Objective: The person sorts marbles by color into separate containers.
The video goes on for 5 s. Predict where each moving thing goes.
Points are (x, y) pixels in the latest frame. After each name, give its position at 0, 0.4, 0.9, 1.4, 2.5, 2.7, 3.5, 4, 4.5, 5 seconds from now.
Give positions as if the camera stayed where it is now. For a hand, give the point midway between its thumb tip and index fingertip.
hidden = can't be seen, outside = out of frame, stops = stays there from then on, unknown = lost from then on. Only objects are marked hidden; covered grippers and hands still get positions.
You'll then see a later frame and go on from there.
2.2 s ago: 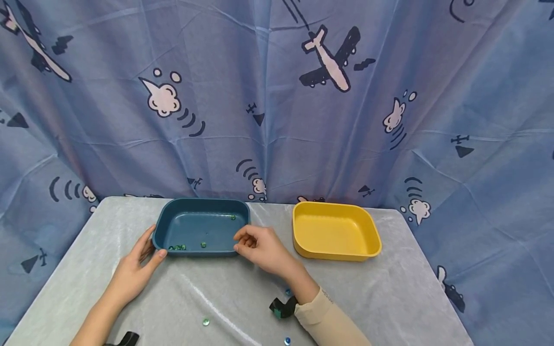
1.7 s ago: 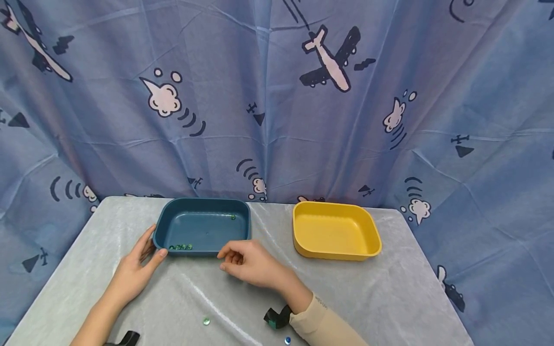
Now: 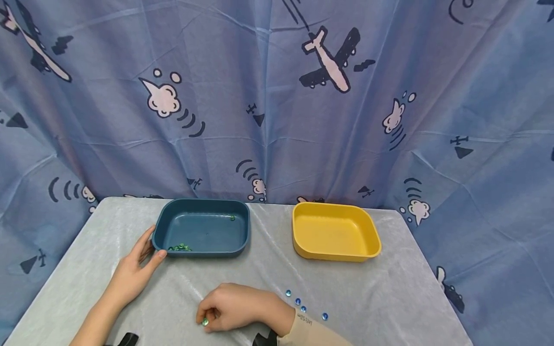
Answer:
green glass marble: (205, 322) (204, 321) (201, 315) (206, 283) (232, 244) hidden hidden hidden hidden hidden
right hand: (212, 327) (212, 325) (210, 319) (214, 286) (238, 247) (239, 245) (241, 245) (241, 245) (259, 234) (322, 223)

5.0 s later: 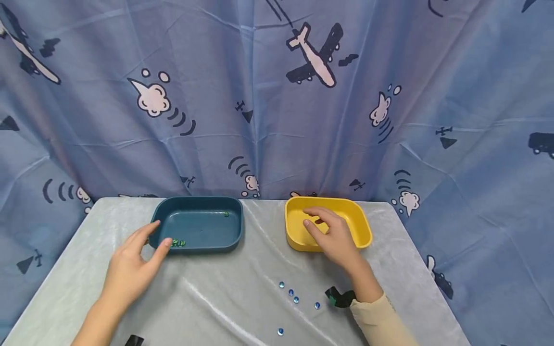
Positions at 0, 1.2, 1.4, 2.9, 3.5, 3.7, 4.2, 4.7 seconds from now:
blue glass marble: (281, 284) (281, 284) (281, 284) (282, 282) (283, 273) (288, 266) (302, 240) (307, 227)
left hand: (177, 231) (300, 275) (298, 278) (294, 283) (296, 274) (300, 268) (314, 244) (319, 229)
right hand: (312, 216) (367, 231) stops

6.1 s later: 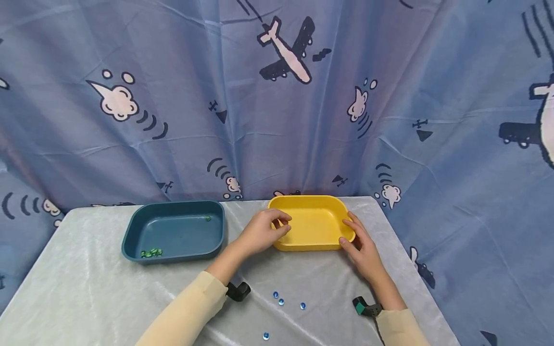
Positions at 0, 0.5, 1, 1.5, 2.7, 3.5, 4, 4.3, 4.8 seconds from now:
blue glass marble: (275, 294) (275, 294) (275, 294) (275, 294) (273, 294) (273, 294) (273, 290) (274, 285) (280, 278)
left hand: (299, 224) (293, 237) (292, 267) (290, 279) (287, 293) (286, 295) (287, 291) (288, 287) (294, 278)

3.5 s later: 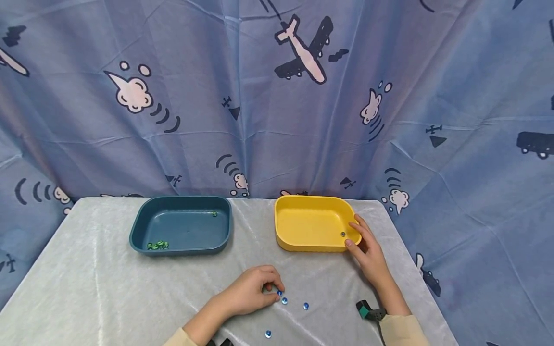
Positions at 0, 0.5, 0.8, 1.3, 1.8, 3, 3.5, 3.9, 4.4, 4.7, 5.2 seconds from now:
blue glass marble: (280, 293) (280, 289) (282, 284) (289, 278) (296, 261) (297, 227) (303, 235) (309, 242) stops
left hand: (291, 294) (292, 291) (294, 287) (300, 278) (307, 261) (309, 227) (309, 227) (308, 227) (307, 227) (307, 229) (301, 250)

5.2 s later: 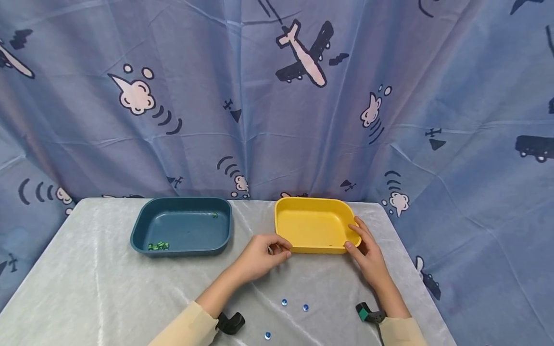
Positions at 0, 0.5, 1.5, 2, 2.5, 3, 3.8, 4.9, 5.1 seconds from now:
blue glass marble: (284, 302) (284, 302) (283, 303) (283, 303) (284, 303) (288, 291) (297, 261) (289, 237) (298, 226)
left hand: (301, 252) (303, 284) (295, 303) (294, 303) (295, 303) (299, 291) (307, 262) (300, 237) (300, 237)

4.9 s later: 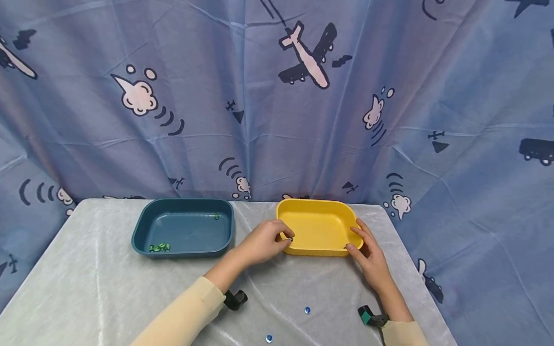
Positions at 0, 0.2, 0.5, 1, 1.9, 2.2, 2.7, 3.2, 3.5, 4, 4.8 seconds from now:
blue glass marble: (291, 238) (300, 228) (314, 213) (314, 213) hidden hidden hidden hidden hidden hidden hidden
blue glass marble: (307, 309) (307, 309) (307, 309) (307, 309) (307, 309) (307, 309) (307, 310) (307, 310) (307, 310) (307, 311) (305, 287)
left hand: (301, 239) (301, 239) (301, 239) (301, 240) (314, 271) (318, 288) (320, 305) (319, 309) (318, 310) (319, 311) (316, 287)

